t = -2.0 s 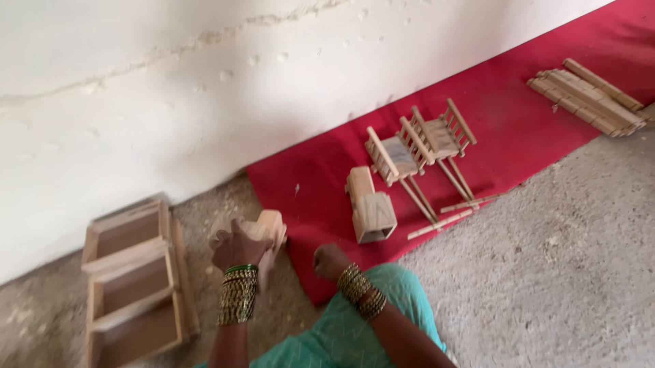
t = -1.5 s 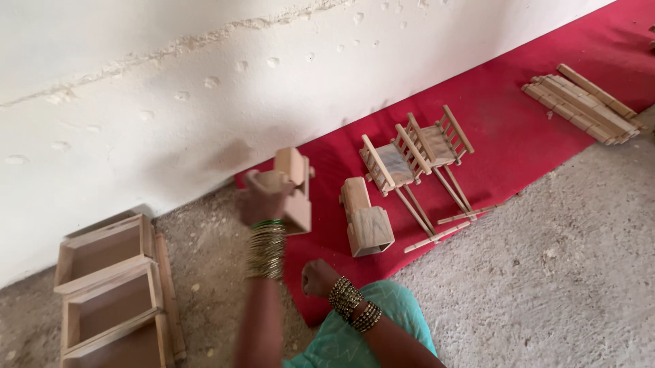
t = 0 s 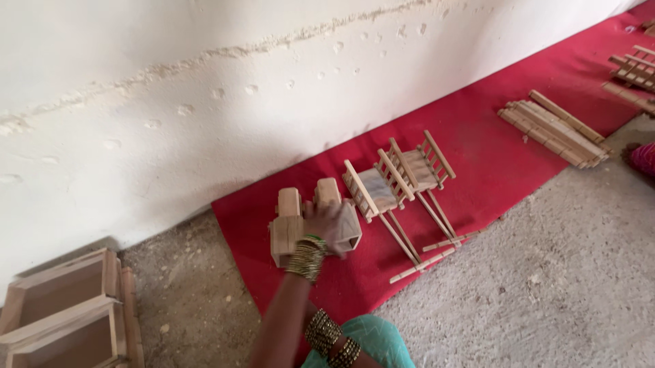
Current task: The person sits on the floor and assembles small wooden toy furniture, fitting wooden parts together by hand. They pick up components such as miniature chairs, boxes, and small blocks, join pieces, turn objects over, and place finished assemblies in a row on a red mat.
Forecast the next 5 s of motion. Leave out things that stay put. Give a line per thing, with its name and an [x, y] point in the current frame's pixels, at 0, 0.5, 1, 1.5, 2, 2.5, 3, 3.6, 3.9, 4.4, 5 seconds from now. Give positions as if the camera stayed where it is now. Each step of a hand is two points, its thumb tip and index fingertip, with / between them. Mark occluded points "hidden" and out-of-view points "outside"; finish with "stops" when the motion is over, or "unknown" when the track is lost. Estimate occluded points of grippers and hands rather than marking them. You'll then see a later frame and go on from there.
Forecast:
wooden toy truck: [288, 229] [305, 223] stops
wooden toy truck with dark roof: hidden hidden hidden outside outside outside outside [195, 364] outside outside [205, 367]
left hand: [340, 261]/[340, 198] [305, 249]/[309, 207] [304, 263]/[299, 209] outside outside outside outside outside/[178, 360] outside/[176, 363] outside/[176, 361] outside/[196, 341]
right hand: [273, 320]/[276, 321] [272, 319]/[272, 305] [274, 312]/[273, 309] [284, 311]/[288, 309] [287, 316]/[290, 314] [273, 323]/[278, 317] [279, 318]/[276, 317] [233, 345]/[231, 326] outside/[214, 364] outside/[231, 344] outside/[235, 342]

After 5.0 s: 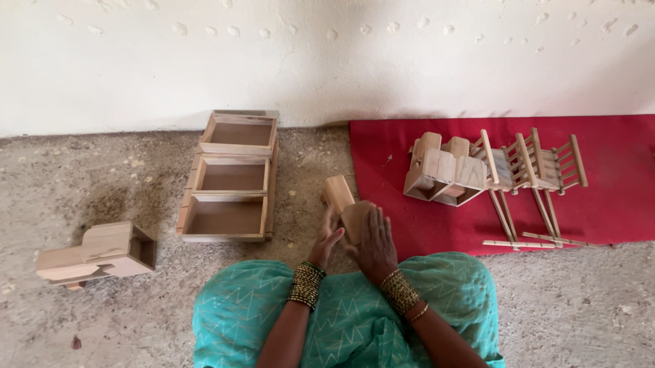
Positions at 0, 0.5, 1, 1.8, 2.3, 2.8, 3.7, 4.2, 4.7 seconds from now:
left hand: [341, 227]/[330, 202] [330, 217]/[341, 209] [340, 223]/[334, 205] [360, 221]/[336, 214] [344, 226]/[338, 217] [346, 230]/[338, 220] [327, 202]/[320, 197] [343, 179]/[338, 172] [366, 227]/[373, 227]
right hand: [340, 249]/[367, 211] [338, 258]/[357, 212] [377, 211]/[373, 191] [378, 214]/[372, 204] [373, 217]/[375, 205] [371, 218]/[375, 205] [371, 218]/[373, 206] [349, 189]/[345, 174] [384, 198]/[382, 192]

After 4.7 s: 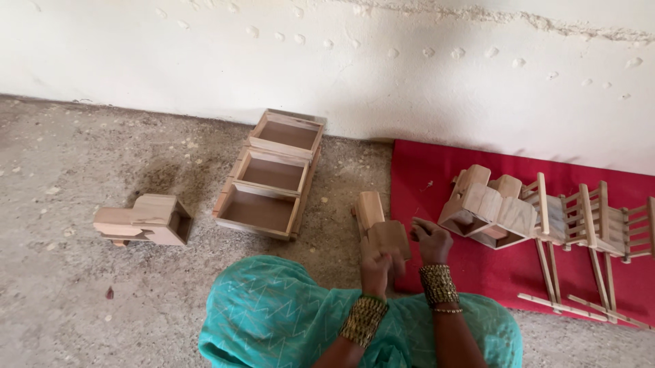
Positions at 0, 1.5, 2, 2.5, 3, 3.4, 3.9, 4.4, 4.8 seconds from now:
wooden toy truck with dark roof: [381, 229] [350, 240] [350, 240] [349, 240] [347, 240] [348, 234] [345, 234] [358, 235] [359, 240]
left hand: [391, 250]/[398, 251] [327, 213]/[315, 238] [327, 214]/[317, 235] [326, 214]/[319, 232] [321, 213]/[317, 229] [305, 212]/[311, 227] [302, 211]/[308, 224] [326, 213]/[332, 215] [323, 218]/[322, 238]
right hand: [415, 224]/[415, 217] [387, 237]/[387, 226] [382, 237]/[377, 230] [375, 241]/[372, 233] [382, 238]/[379, 231] [404, 226]/[405, 221] [375, 223]/[373, 219] [405, 226]/[405, 222] [398, 243]/[397, 240]

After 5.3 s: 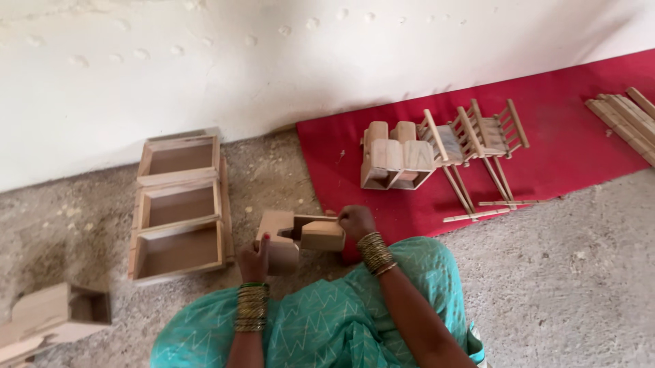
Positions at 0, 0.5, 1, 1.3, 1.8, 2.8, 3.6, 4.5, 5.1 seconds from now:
wooden toy truck with dark roof: [297, 236] [313, 172] [346, 144] [352, 147] stops
wooden toy truck: [49, 320] [49, 320] [49, 320] [49, 320] [49, 320] [50, 317] [177, 199] [296, 225] [299, 221]
left hand: [266, 233]/[262, 250] [293, 175]/[292, 174] [338, 150]/[337, 152] [349, 151]/[349, 162] [362, 202]/[358, 191] [86, 295]/outside [200, 225]/[151, 194] [292, 274]/[269, 231] [293, 270]/[271, 231]
right hand: [339, 218]/[337, 216] [388, 195]/[385, 192] [390, 188]/[387, 186] [390, 184]/[388, 181] [368, 192]/[365, 188] [328, 223]/[322, 221] [333, 217]/[330, 212] [321, 230]/[320, 226] [312, 238]/[309, 234]

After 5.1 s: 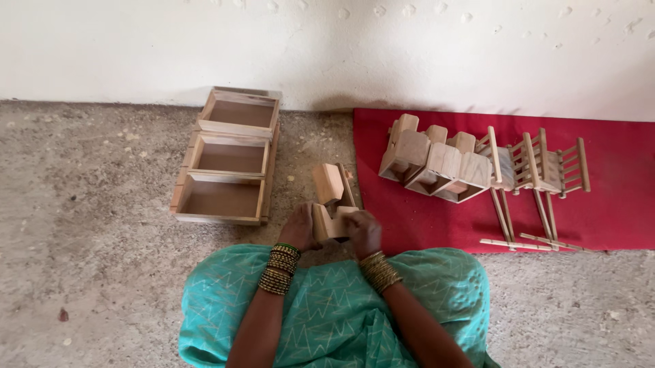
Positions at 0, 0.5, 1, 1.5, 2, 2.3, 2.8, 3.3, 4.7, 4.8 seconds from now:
wooden toy truck: [334, 202] [336, 202] [335, 203] [355, 202] [350, 200] [348, 204] [343, 204] [347, 207] [368, 213] [368, 212]
left hand: [322, 247]/[311, 204] [328, 247]/[316, 202] [327, 248]/[315, 202] [343, 230]/[333, 204] [344, 230]/[337, 202] [347, 241]/[341, 211] [347, 242]/[345, 211] [347, 246]/[336, 200] [346, 247]/[345, 224] [344, 248]/[345, 221]
right hand: [350, 220]/[348, 216] [351, 217]/[349, 211] [344, 225]/[342, 220] [376, 215]/[375, 211] [371, 212]/[369, 207] [378, 206]/[376, 201] [365, 213]/[365, 208] [376, 209]/[375, 206] [404, 222]/[406, 214] [394, 224]/[395, 220]

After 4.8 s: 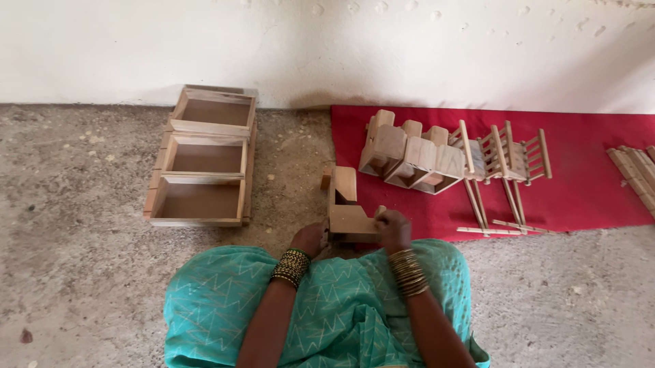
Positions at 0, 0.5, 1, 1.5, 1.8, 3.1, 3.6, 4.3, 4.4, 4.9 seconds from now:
wooden toy truck: [351, 206] [349, 207] [350, 206] [350, 204] [330, 184] [308, 206] [304, 208] [309, 208] [309, 207] [317, 207]
left hand: [328, 244]/[328, 217] [328, 244]/[328, 226] [328, 244]/[321, 227] [372, 220]/[372, 202] [317, 196]/[313, 179] [281, 198]/[285, 197] [282, 202]/[280, 207] [303, 210]/[284, 174] [308, 223]/[293, 179] [306, 218]/[281, 184]
right hand: [376, 217]/[377, 213] [355, 227]/[353, 219] [355, 219]/[352, 213] [399, 202]/[398, 194] [395, 196]/[395, 187] [341, 192]/[340, 187] [332, 197]/[323, 185] [354, 185]/[350, 179] stops

